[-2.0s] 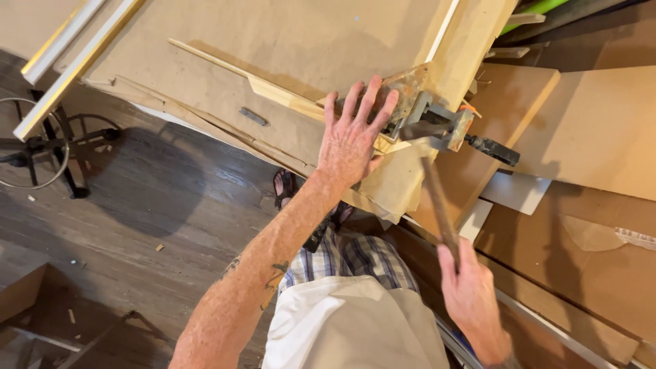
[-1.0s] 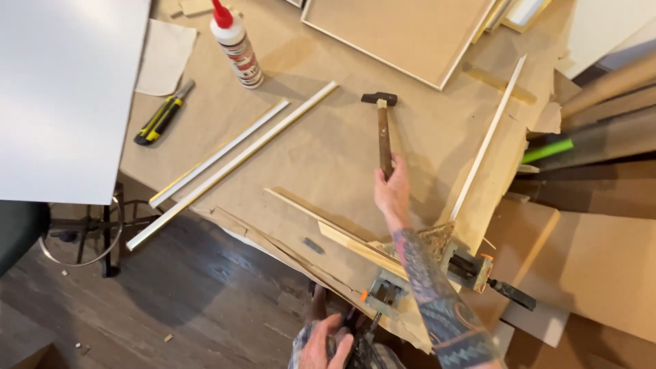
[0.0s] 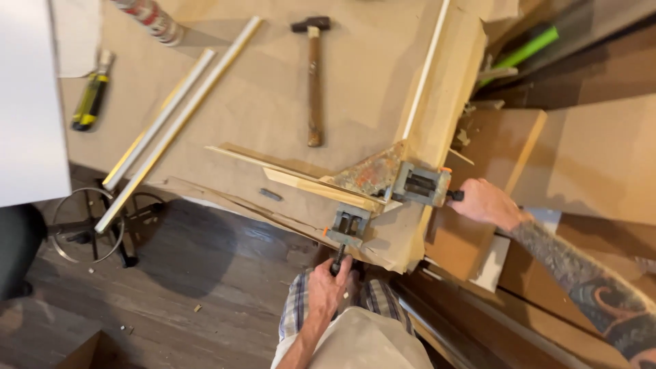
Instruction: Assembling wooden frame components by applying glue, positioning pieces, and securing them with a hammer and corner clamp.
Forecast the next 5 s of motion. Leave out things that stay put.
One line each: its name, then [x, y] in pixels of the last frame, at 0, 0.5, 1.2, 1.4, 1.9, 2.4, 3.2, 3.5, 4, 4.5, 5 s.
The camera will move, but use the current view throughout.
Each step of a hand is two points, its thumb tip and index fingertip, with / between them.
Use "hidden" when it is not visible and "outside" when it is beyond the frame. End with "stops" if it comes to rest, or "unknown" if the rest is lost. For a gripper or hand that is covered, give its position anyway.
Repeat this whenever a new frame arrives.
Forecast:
paint-stained angular plate: [371, 172] [371, 172] [371, 172] [371, 172] [371, 172] [371, 172] [371, 172] [371, 172] [380, 173] [384, 170] [363, 132]
black corner clamp screw handle: [464, 197] [461, 189] [466, 201] [467, 206] [482, 210] stops
black corner clamp screw handle: [335, 269] [338, 268] [333, 284] [330, 285] [326, 293] [326, 291] [324, 291] [325, 289] stops
left hand: [348, 258]/[340, 279] [346, 265]/[336, 276] [355, 274]/[334, 291] [349, 281]/[331, 276] [323, 280]/[335, 299] [332, 294]/[321, 290] [316, 286]/[337, 299] [354, 240]/[327, 216] [378, 203]/[363, 158] [385, 193]/[378, 153] [346, 170]/[338, 155]
right hand: [448, 202]/[468, 209] [464, 194]/[467, 200] [467, 205]/[469, 210] [457, 211]/[466, 199] [482, 215]/[481, 205] [493, 207]/[481, 213] [483, 226]/[487, 210] [507, 217]/[513, 203] [514, 224]/[514, 216] [510, 207]/[495, 208] [497, 200]/[487, 214]

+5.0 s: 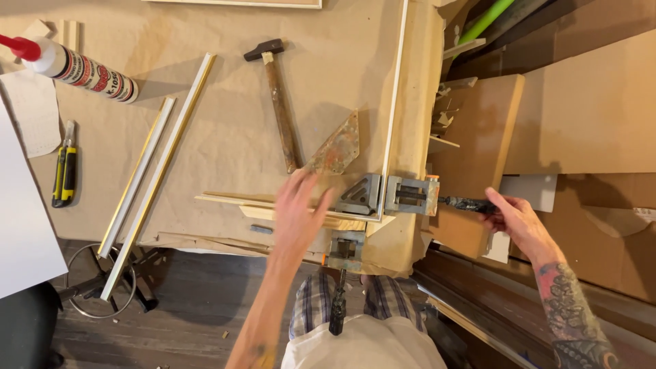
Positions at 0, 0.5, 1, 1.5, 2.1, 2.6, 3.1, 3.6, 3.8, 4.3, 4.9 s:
L-shaped gold frame half: [369, 218] [369, 218] [369, 218] [373, 216] [268, 93] hidden outside outside outside outside outside
left hand: [331, 194]/[320, 181] [350, 308]/[334, 302] [332, 295]/[325, 279] [358, 216]/[338, 202] [241, 160]/[223, 122] unknown
right hand: [487, 191]/[481, 204] [483, 201]/[476, 199] [487, 195]/[493, 184] [405, 143]/[377, 143] [369, 44]/[344, 16] unknown

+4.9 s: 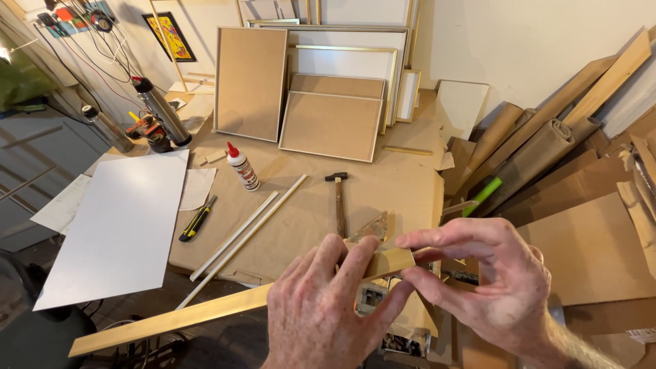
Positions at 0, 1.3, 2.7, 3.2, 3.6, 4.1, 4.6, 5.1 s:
L-shaped gold frame half: [396, 260] [404, 259] [412, 277] [308, 259] [274, 296] [245, 268] [278, 246] [267, 233]
left hand: [409, 271]/[373, 243] [426, 272]/[384, 248] [428, 282]/[391, 273] [329, 275]/[297, 265] outside [203, 363]/[200, 354] [230, 325]/[230, 321] [231, 315]/[231, 315]
right hand: [405, 273]/[438, 239] [425, 273]/[462, 224] [421, 298]/[446, 266] unknown

